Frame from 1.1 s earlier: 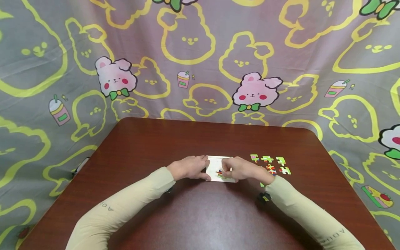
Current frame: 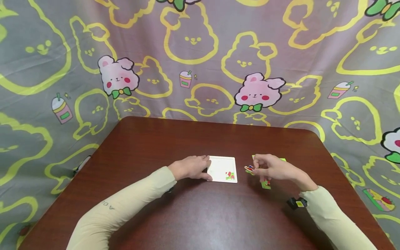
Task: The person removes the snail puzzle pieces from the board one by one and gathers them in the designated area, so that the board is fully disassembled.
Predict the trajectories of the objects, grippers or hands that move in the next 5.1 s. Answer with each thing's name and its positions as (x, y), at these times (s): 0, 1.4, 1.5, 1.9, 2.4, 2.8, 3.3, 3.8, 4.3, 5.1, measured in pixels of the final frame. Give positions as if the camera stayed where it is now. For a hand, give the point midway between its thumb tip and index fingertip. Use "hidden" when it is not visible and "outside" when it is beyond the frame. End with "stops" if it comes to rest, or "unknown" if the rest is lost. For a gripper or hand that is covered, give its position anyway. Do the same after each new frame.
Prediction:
puzzle edge piece with red and white curved stripes: (250, 169) (279, 185) stops
right hand: (255, 173) (281, 184) (282, 184) (282, 184) (278, 180) (271, 174) (255, 171) (239, 169) (231, 173) (234, 177)

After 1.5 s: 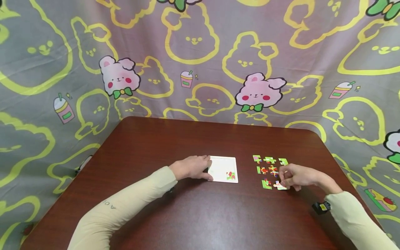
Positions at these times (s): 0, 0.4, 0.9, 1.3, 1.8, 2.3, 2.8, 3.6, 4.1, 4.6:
right hand: (283, 184) (283, 184) (279, 180) (272, 174) (256, 171) (240, 169) (232, 173) stops

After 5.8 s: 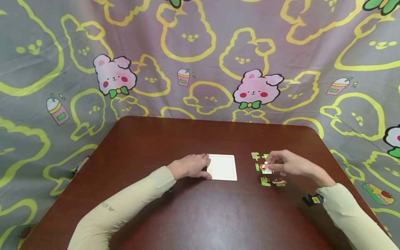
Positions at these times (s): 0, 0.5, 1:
green puzzle corner piece with red patch: (266, 169) (284, 177) (296, 183)
right hand: (268, 169) (287, 177) (299, 182)

